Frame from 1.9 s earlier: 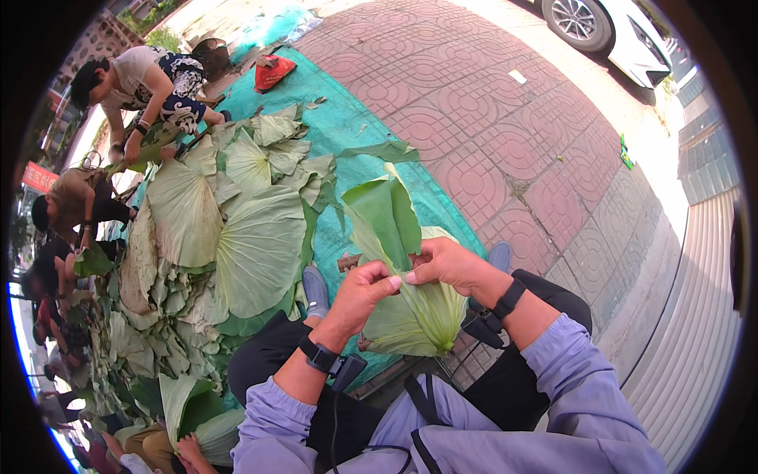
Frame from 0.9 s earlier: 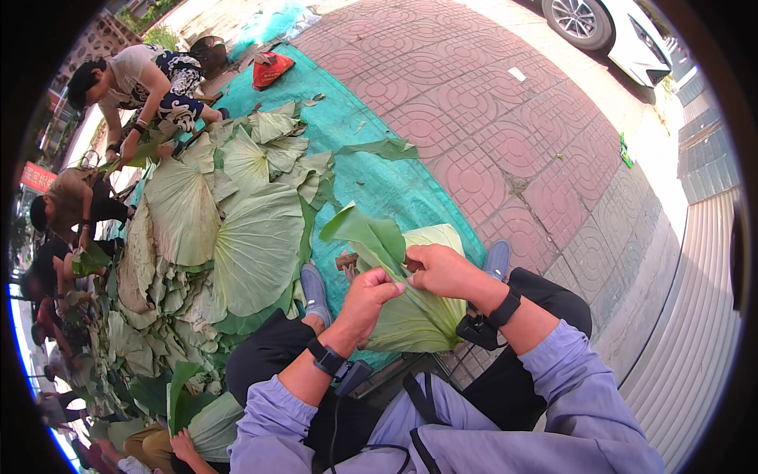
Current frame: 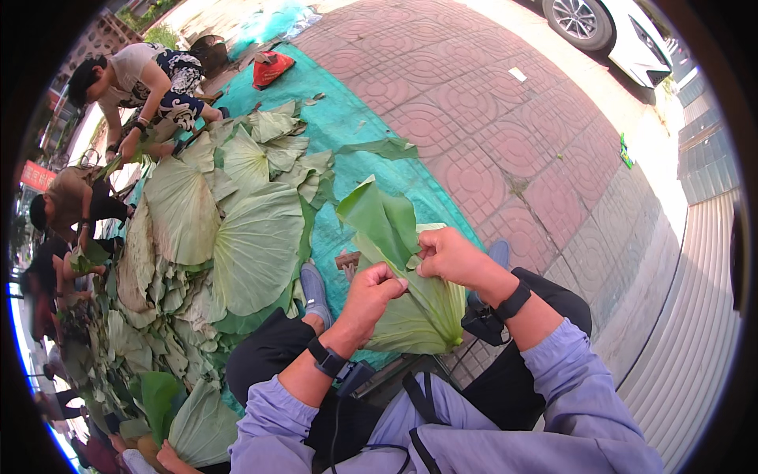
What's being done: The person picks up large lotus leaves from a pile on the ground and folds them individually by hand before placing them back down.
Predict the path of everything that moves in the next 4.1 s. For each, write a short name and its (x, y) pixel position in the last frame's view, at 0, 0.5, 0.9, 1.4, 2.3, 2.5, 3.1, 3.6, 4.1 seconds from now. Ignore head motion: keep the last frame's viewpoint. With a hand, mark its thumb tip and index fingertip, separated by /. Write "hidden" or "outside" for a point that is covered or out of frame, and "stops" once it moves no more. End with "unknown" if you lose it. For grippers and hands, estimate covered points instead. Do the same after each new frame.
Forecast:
large green lotus leaf: (405, 270) (394, 258) (397, 250) (390, 244) (410, 248) (404, 253) (410, 266) stops
left hand: (421, 289)/(420, 291) (418, 277)/(408, 285) (416, 269)/(411, 278) (410, 256)/(404, 266) (421, 269)/(414, 273) (419, 272)/(411, 276) (422, 279)/(414, 280) (431, 284)/(431, 285) (427, 291)/(431, 286)
right hand: (436, 290)/(439, 279) (439, 277)/(438, 268) (437, 277)/(439, 268) (425, 271)/(431, 261) (438, 272)/(429, 262) (433, 278)/(416, 262) (437, 295)/(426, 279) (436, 292)/(424, 279) (438, 293)/(420, 276)

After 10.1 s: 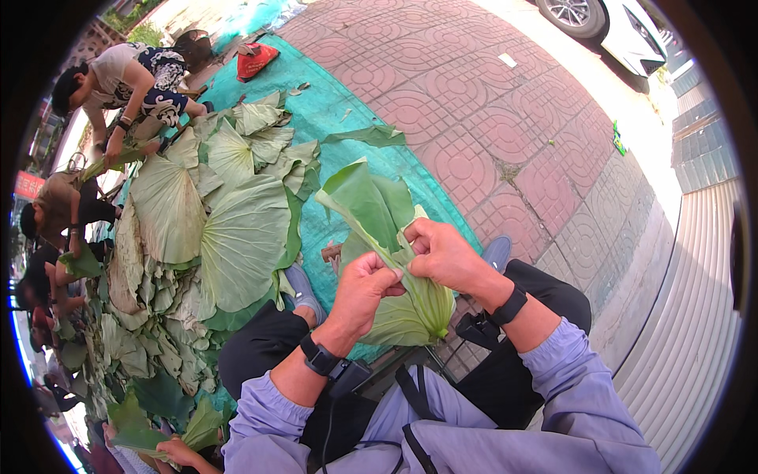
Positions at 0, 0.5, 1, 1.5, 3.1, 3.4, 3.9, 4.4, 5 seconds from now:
left hand: (413, 278)/(415, 274) (411, 274)/(411, 274) (400, 274)/(401, 256) (401, 292)/(408, 276) (419, 308)/(419, 297) (422, 310)/(421, 300) (422, 308)/(425, 298) (420, 306)/(424, 297) (431, 313)/(432, 300)
right hand: (431, 284)/(424, 265) (427, 278)/(424, 260) (427, 276)/(427, 256) (428, 278)/(426, 259) (422, 276)/(418, 262) stops

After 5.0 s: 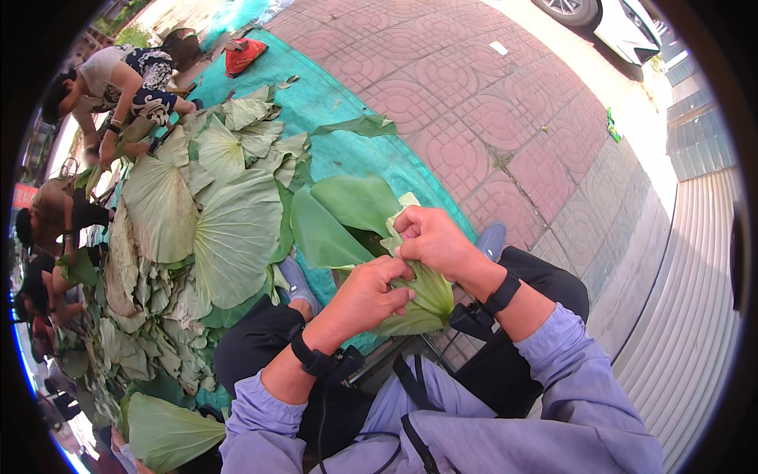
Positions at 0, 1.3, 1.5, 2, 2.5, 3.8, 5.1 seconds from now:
left hand: (427, 303)/(427, 290) (409, 299)/(406, 285) (409, 299)/(407, 285) (407, 291)/(411, 274) (422, 300)/(414, 277) (419, 298)/(419, 284) (422, 304)/(421, 288)
right hand: (413, 265)/(413, 251) (413, 281)/(413, 275) (416, 280)/(416, 271) (414, 268)/(418, 256) (417, 262)/(419, 253) (421, 256)/(420, 246) (421, 258)/(421, 244)

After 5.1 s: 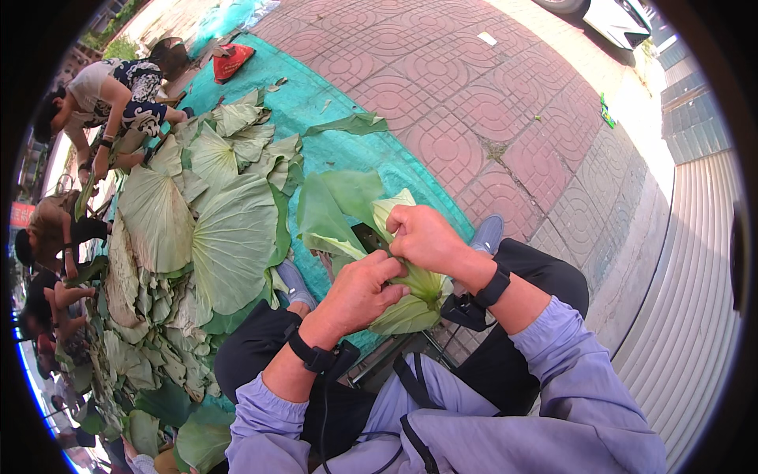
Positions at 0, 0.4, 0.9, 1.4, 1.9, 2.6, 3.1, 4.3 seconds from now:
left hand: (417, 302)/(416, 286) (421, 303)/(416, 287) (416, 304)/(415, 291) (420, 308)/(415, 291) (418, 303)/(416, 289) (415, 291)/(412, 273) (398, 275)/(390, 265) (393, 274)/(393, 274)
right hand: (415, 256)/(414, 242) (414, 255)/(414, 242) (411, 256)/(411, 244) (410, 253)/(410, 242) (409, 249)/(409, 237) (407, 238)/(412, 233) (417, 287)/(428, 268) (422, 283)/(432, 280)

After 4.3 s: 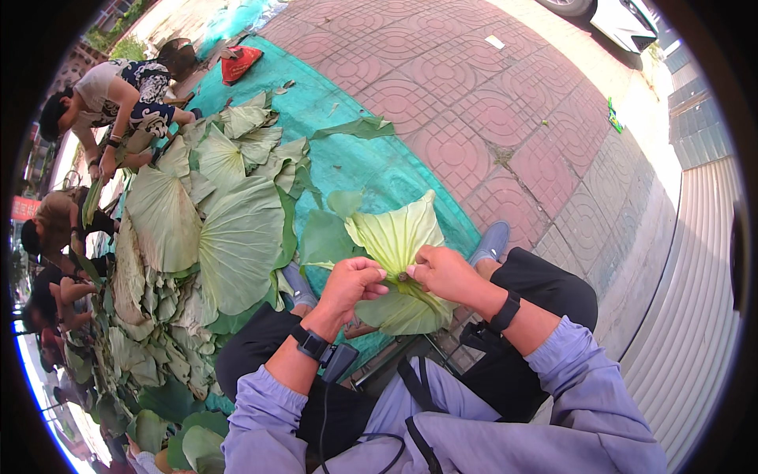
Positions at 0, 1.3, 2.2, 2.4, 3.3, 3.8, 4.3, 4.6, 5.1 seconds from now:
large green lotus leaf: (397, 261) (422, 221) (408, 208) (408, 209) (398, 202) (390, 202) (389, 228) (394, 236) (403, 214)
left hand: (398, 279)/(398, 278) (446, 292)/(449, 261) (438, 269)/(444, 261) (436, 266)/(444, 259) (429, 252)/(443, 251) (408, 246)/(423, 248) (395, 269)/(402, 277) (395, 271)/(405, 278) (371, 243)/(397, 235)
right hand: (426, 288)/(437, 285) (466, 225)/(459, 231) (452, 210)/(446, 211) (451, 206)/(445, 206) (444, 196)/(439, 199) (431, 191)/(424, 198) (429, 248)/(407, 200) (429, 256)/(415, 199) (437, 191)/(437, 203)

